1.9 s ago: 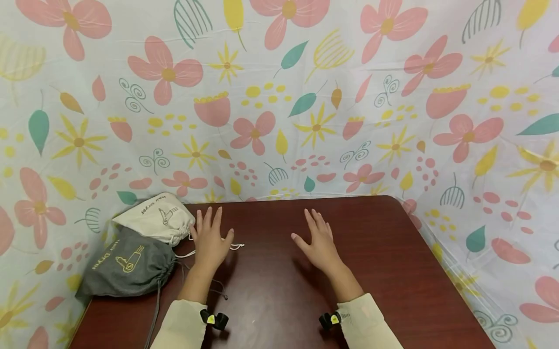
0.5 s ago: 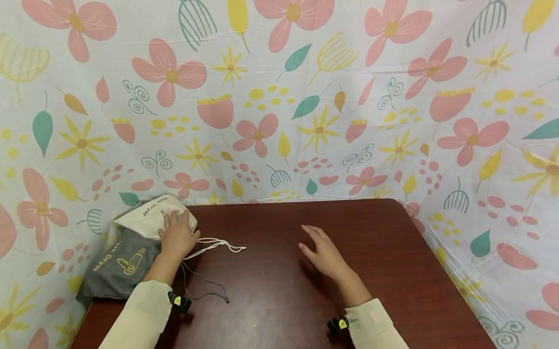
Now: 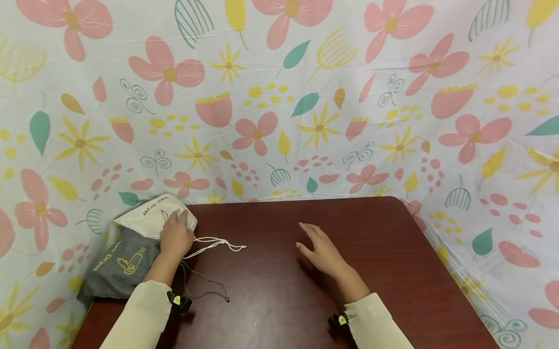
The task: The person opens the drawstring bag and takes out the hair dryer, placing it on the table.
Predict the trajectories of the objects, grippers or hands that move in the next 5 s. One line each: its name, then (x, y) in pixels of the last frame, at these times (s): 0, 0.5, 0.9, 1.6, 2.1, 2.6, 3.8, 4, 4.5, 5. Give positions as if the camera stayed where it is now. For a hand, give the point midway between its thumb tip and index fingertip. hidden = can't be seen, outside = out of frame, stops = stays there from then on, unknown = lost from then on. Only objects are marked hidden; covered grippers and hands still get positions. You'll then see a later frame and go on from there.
cream drawstring bag: (158, 216) (159, 217) (160, 218) (169, 218) (179, 219) (194, 219) (220, 224) (222, 224) (230, 226) (237, 226)
left hand: (197, 220) (196, 220) (200, 221) (210, 224) (219, 228) (230, 232) (253, 242) (256, 244) (262, 246) (266, 247)
right hand: (307, 234) (303, 230) (298, 229) (292, 230) (289, 232) (287, 233) (276, 244) (275, 247) (273, 250) (272, 250)

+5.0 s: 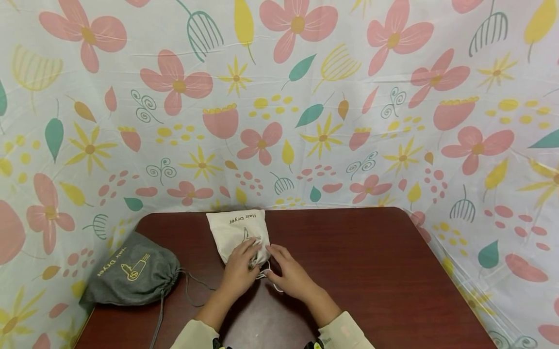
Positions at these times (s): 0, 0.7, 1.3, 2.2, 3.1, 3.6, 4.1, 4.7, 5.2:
cream drawstring bag: (240, 234) (249, 235) (255, 234) (262, 233) stops
left hand: (269, 255) (275, 257) (280, 257) (280, 255) (269, 263) stops
right hand: (275, 259) (277, 262) (281, 263) (293, 260) (285, 263) stops

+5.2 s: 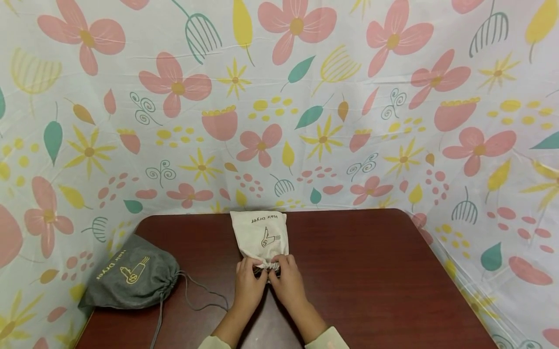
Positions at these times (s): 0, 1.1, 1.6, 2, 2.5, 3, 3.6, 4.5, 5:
left hand: (273, 267) (271, 267) (269, 267) (268, 266) (264, 266) stops
right hand: (281, 267) (284, 266) (288, 264) (291, 266) (294, 265) (293, 264) (292, 265) (299, 264) (302, 263)

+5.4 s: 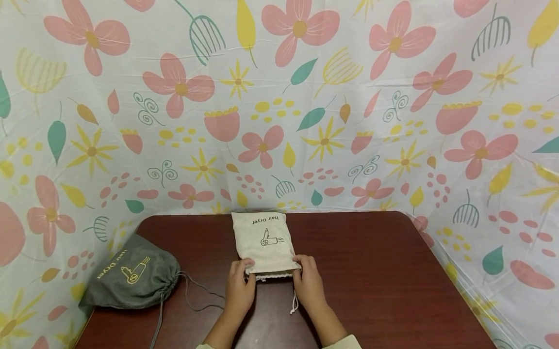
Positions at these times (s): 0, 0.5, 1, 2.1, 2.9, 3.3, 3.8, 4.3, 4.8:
left hand: (263, 268) (263, 267) (258, 266) (255, 268) (251, 268) (250, 268) (256, 270) (264, 267) (270, 264)

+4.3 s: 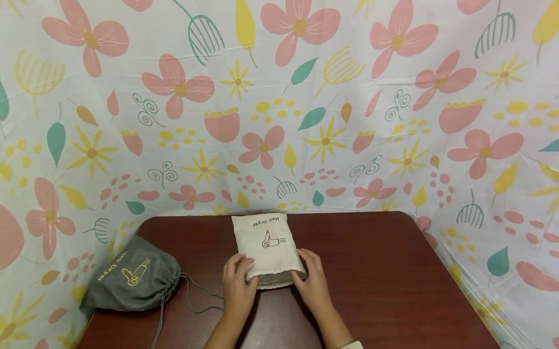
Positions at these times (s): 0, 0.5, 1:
left hand: (265, 269) (271, 266) (271, 259)
right hand: (302, 261) (297, 266) (283, 277)

